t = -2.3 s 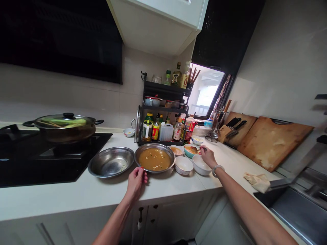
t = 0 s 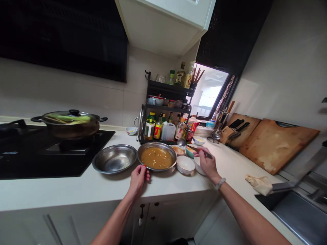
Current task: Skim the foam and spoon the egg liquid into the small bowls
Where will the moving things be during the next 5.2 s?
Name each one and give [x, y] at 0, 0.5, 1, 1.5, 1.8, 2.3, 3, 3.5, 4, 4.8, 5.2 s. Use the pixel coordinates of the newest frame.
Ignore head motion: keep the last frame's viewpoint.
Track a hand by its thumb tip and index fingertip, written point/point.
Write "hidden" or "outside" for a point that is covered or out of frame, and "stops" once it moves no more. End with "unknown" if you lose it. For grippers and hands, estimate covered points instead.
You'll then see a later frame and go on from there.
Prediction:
small metal ladle with dark handle: [193, 148] [204, 153] [204, 152] [205, 151] [194, 149] [182, 154] [204, 151] [207, 153] [206, 152] [188, 151] [183, 153]
right hand: [199, 150]/[196, 150] [209, 150]/[207, 150] unknown

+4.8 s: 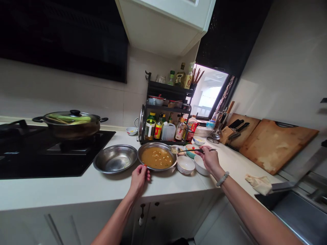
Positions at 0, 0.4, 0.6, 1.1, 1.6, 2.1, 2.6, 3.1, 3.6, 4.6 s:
small metal ladle with dark handle: [189, 150] [184, 153] [196, 145] [202, 151] [203, 152] [205, 151] [206, 153] [202, 150] [188, 148] [204, 154]
right hand: [200, 145]/[201, 147] [191, 156]/[189, 155] [206, 145]/[204, 146] [209, 149]/[206, 149] [211, 150]/[209, 150] [212, 150]/[210, 150] [214, 149]/[216, 152] [213, 146]/[216, 148] [198, 145]/[198, 147] [211, 151]/[210, 151]

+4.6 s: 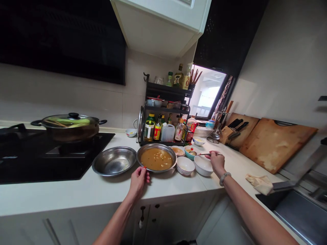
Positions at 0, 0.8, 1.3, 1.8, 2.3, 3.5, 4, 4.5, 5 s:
small metal ladle with dark handle: [203, 154] [199, 151] [187, 150] [201, 147] [204, 154] [188, 150] [194, 147] [201, 153] [204, 152]
right hand: [211, 152]/[209, 152] [211, 148]/[213, 149] [195, 151]/[192, 150] [205, 147]/[203, 147] [211, 152]/[210, 151] [195, 147]/[195, 149] [200, 150]/[197, 148] [206, 151]/[204, 150] [213, 149]/[215, 149]

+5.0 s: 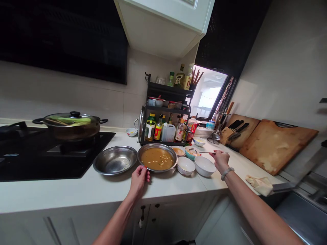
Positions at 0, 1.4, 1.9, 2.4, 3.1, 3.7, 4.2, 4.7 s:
small metal ladle with dark handle: [204, 152] [200, 148] [203, 155] [205, 153] [195, 148] [184, 147] [202, 152] [204, 154]
right hand: [214, 150]/[215, 150] [207, 147]/[204, 147] [210, 151]/[210, 151] [214, 150]/[216, 151] [206, 145]/[209, 146] [192, 155]/[188, 152] [207, 150]/[205, 150] [211, 150]/[213, 151]

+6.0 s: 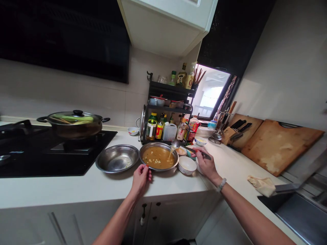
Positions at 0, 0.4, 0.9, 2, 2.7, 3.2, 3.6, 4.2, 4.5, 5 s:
small metal ladle with dark handle: [189, 148] [200, 146] [203, 154] [195, 149] [189, 148] [203, 153] [205, 154] [205, 152] [199, 149] [188, 148]
right hand: [196, 151]/[193, 151] [206, 147]/[204, 147] [210, 152]/[209, 151] [208, 146]/[210, 147] [194, 154]/[194, 151] [207, 151]/[206, 151] [211, 150]/[214, 151] [214, 149]/[218, 150] [210, 145]/[213, 147] [194, 152]/[192, 151]

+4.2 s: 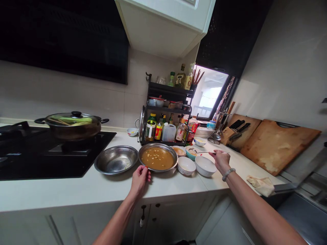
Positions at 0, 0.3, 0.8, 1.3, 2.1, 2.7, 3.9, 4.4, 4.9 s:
small metal ladle with dark handle: [204, 152] [198, 149] [187, 149] [204, 150] [205, 153] [194, 150] [202, 154] [206, 153] [196, 150]
right hand: [213, 149]/[217, 150] [209, 146]/[212, 147] [193, 152]/[191, 152] [207, 148]/[205, 149] [214, 150]/[217, 151] [205, 146]/[207, 148] [209, 151]/[208, 152] [214, 150]/[217, 151] [207, 146]/[209, 148]

